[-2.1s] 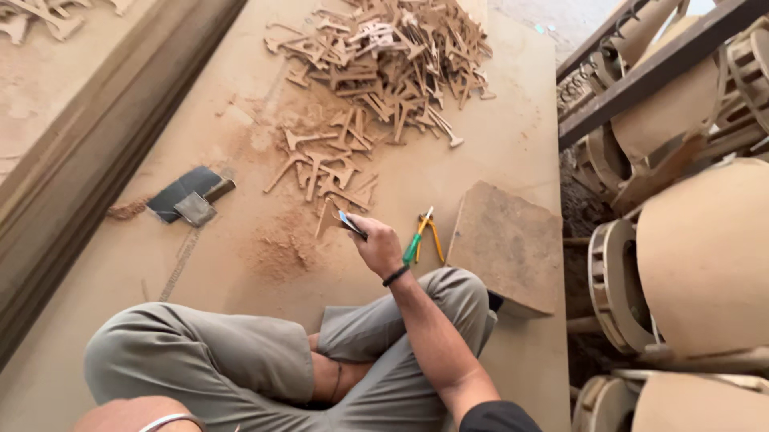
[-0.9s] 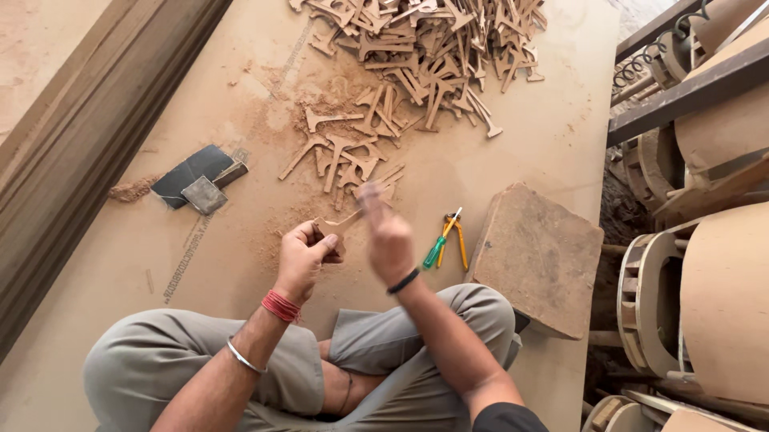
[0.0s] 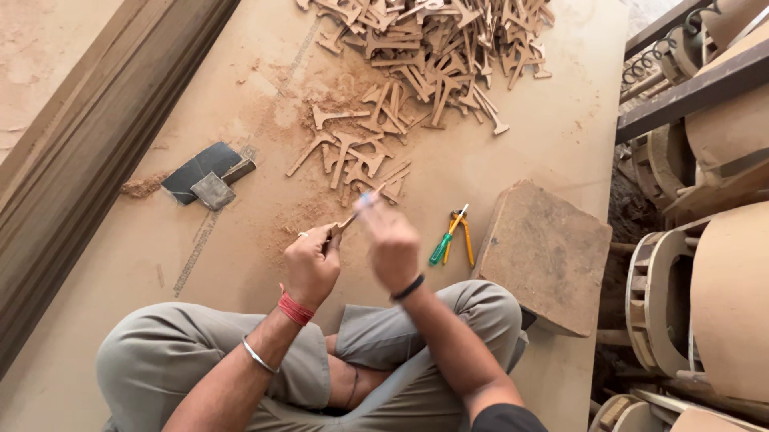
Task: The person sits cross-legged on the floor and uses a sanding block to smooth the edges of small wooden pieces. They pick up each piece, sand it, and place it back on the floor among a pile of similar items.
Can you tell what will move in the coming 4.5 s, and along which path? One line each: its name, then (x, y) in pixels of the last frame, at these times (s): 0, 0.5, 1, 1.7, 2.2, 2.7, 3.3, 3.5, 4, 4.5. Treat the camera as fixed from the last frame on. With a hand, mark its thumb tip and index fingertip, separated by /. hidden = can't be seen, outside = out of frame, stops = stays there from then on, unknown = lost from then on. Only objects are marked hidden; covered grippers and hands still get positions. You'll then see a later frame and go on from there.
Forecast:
small blue sanding block: (365, 202) (394, 192) (349, 218) (341, 222) (346, 223) (383, 187) (378, 189) (352, 221) (402, 176) (353, 212)
left hand: (338, 233)/(339, 225) (345, 236)/(345, 229) (329, 229)/(331, 231) (327, 234)/(331, 232) (331, 241)/(328, 223) (334, 237)/(336, 233) (331, 236)/(329, 237) (329, 235)/(324, 238) (327, 235)/(329, 238) (331, 236)/(333, 232)
right hand: (381, 225)/(364, 199) (389, 218)/(378, 197) (368, 224)/(351, 202) (356, 232)/(344, 215) (361, 230)/(350, 219) (382, 218)/(370, 191) (375, 222)/(363, 195) (371, 223)/(357, 200) (390, 212)/(381, 188) (377, 225)/(359, 203)

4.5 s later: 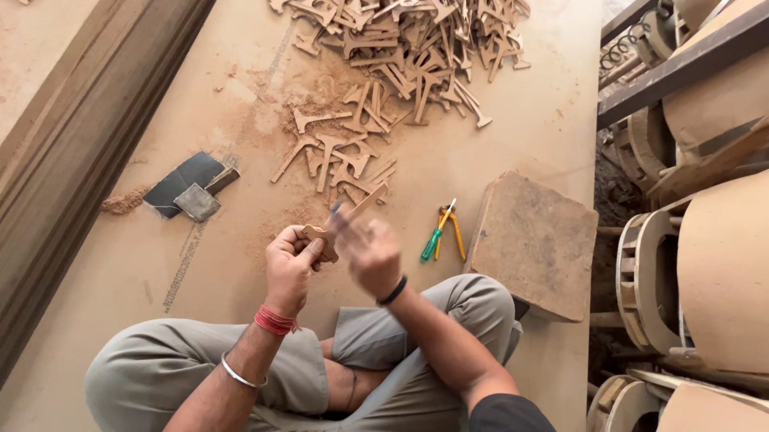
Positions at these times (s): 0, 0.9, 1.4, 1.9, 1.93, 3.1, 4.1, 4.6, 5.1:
small blue sanding block: (339, 214) (388, 192) (390, 175) (347, 225) (344, 220) (329, 225) (313, 243) (332, 216) (303, 253)
T-shaped wooden piece: (336, 226) (334, 230) (337, 232) (342, 230) (340, 229) (293, 225) (281, 221) (284, 222) (291, 220)
left hand: (319, 239)/(320, 235) (312, 240)/(312, 237) (319, 241)/(320, 240) (324, 242)/(324, 238) (322, 242)/(321, 239) (308, 234)/(309, 223) (301, 227)/(305, 224) stops
right hand: (364, 225)/(344, 205) (401, 220)/(385, 189) (385, 217)/(368, 186) (365, 231)/(344, 213) (369, 229)/(348, 209) (343, 253)/(323, 235) (331, 256)/(314, 244) (339, 249)/(320, 233) (328, 256)/(309, 247)

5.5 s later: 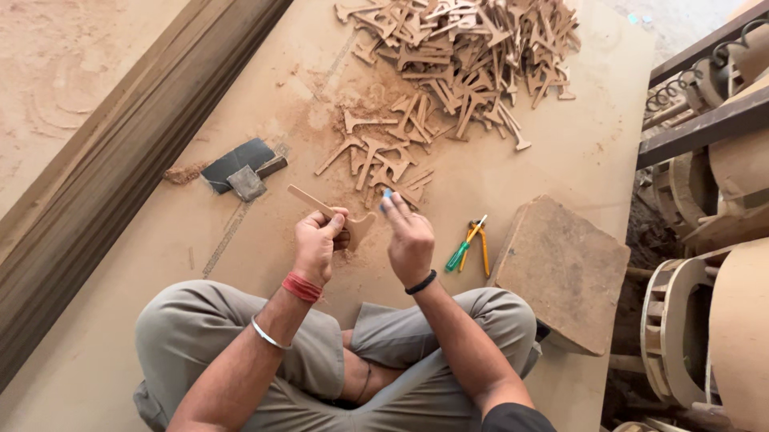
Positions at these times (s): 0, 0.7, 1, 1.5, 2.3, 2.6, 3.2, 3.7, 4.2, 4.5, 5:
small blue sanding block: (388, 198) (372, 222) (370, 238) (383, 210) (401, 195) (401, 200) (359, 228) (350, 243) (380, 206) (373, 228) (408, 204)
T-shaped wooden piece: (335, 217) (341, 222) (347, 228) (348, 232) (343, 225) (354, 234) (322, 216) (327, 221) (335, 226) (339, 230) (352, 234)
left hand: (344, 211)/(347, 211) (344, 219)/(343, 211) (349, 224)/(348, 214) (352, 231)/(352, 220) (351, 224)/(355, 220) (360, 231)/(368, 225) (340, 218)/(342, 212) (339, 216)/(339, 209) (339, 215)/(340, 210) (344, 220)/(348, 215) (349, 226)/(354, 220)
right hand: (392, 228)/(380, 205) (387, 235)/(381, 214) (389, 243)/(374, 230) (397, 232)/(387, 214) (402, 232)/(389, 202) (400, 235)/(389, 204) (376, 246)/(357, 228) (369, 250)/(350, 238) (383, 239)/(369, 223) (374, 245)/(366, 233) (416, 222)/(411, 199)

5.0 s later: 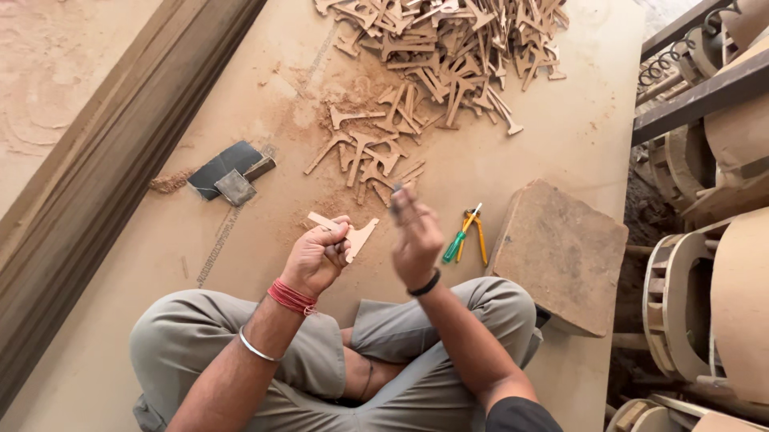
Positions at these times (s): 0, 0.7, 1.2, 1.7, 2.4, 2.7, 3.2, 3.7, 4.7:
small blue sanding block: (396, 198) (395, 210) (381, 215) (360, 226) (353, 223) (389, 200) (406, 210) (410, 207) (415, 200)
T-shaped wooden piece: (344, 232) (336, 228) (333, 224) (321, 216) (323, 222) (309, 214) (340, 256) hidden hidden
left hand: (340, 224)/(345, 217) (342, 229)/(345, 223) (339, 224)/(343, 218) (335, 219)/(335, 214) (329, 218)/(326, 211) (322, 215)/(320, 209) (349, 255)/(348, 248) (241, 110)/(230, 108) (376, 123)/(374, 126)
right hand: (406, 216)/(399, 194) (403, 231)/(389, 205) (399, 237)/(381, 212) (377, 242)/(361, 227) (368, 247)/(352, 233) (396, 231)/(384, 202) (416, 217)/(403, 199) (419, 210)/(407, 193) (421, 206)/(412, 190)

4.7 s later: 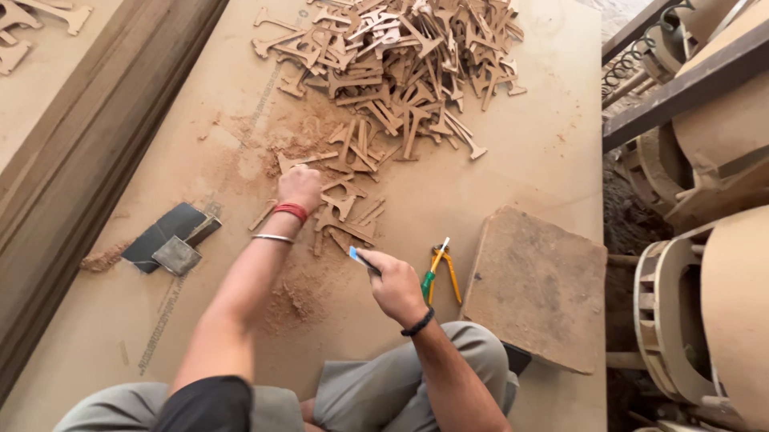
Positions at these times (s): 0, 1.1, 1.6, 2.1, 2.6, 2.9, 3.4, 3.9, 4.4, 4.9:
small blue sanding block: (362, 259) (327, 271) (307, 295) (329, 260) (310, 275) (326, 263) (294, 288) (345, 243) (305, 275) (353, 236)
T-shaped wooden piece: hidden (287, 294) (307, 288) (299, 297) (303, 284) (302, 290) (308, 278) (310, 286) (310, 280) (302, 291)
left hand: (317, 173)/(317, 176) (284, 295)/(267, 286) (282, 295)/(281, 284) (290, 298)/(288, 282) (288, 299)/(288, 282) (286, 300)/(286, 283) (283, 300)/(284, 284) (296, 299)/(297, 281) (288, 298)/(289, 281) (283, 302)/(286, 287)
right hand: (369, 266)/(357, 248) (338, 308)/(316, 277) (313, 314)/(291, 285) (326, 306)/(313, 272) (318, 308)/(306, 274) (323, 298)/(311, 269) (312, 306)/(296, 276) (348, 284)/(334, 246) (329, 292)/(304, 268) (349, 278)/(336, 249)

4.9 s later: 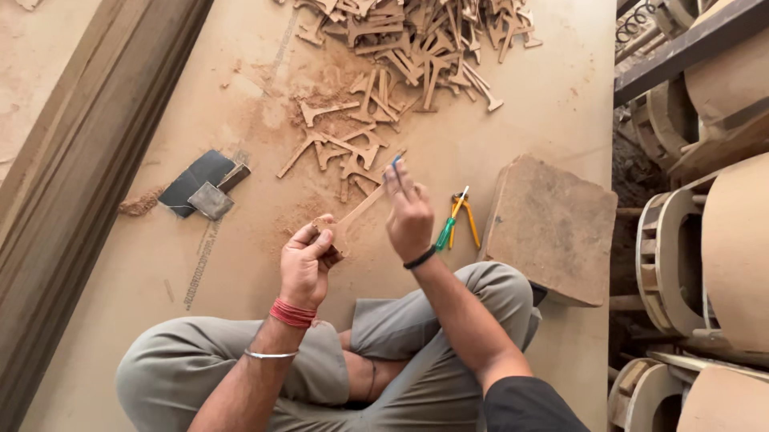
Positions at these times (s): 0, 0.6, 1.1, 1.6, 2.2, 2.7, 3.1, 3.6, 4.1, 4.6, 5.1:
small blue sanding block: (396, 167) (364, 194) (385, 178) (349, 216) (359, 199) (353, 213) (391, 181) (348, 214) (391, 173) (345, 221) (386, 177)
T-shaped wooden piece: (344, 223) (349, 219) (349, 223) (355, 217) (350, 226) (367, 214) (353, 223) (353, 219) (345, 222) (348, 221) (349, 231)
left hand: (327, 233)/(328, 220) (325, 232)/(330, 220) (332, 235)/(333, 218) (333, 235)/(334, 218) (327, 234)/(329, 217) (342, 241)/(346, 225) (337, 235)/(338, 228) (332, 232)/(336, 231) (321, 233)/(327, 232) (326, 234)/(330, 236) (335, 240)/(334, 240)
right hand: (393, 207)/(382, 178) (376, 220)/(358, 200) (390, 219)/(373, 189) (371, 229)/(351, 204) (373, 222)/(357, 200) (367, 230)/(353, 213) (393, 206)/(381, 183) (369, 224)/(355, 204) (389, 210)/(374, 184) (372, 224)/(353, 209) (394, 212)/(379, 184)

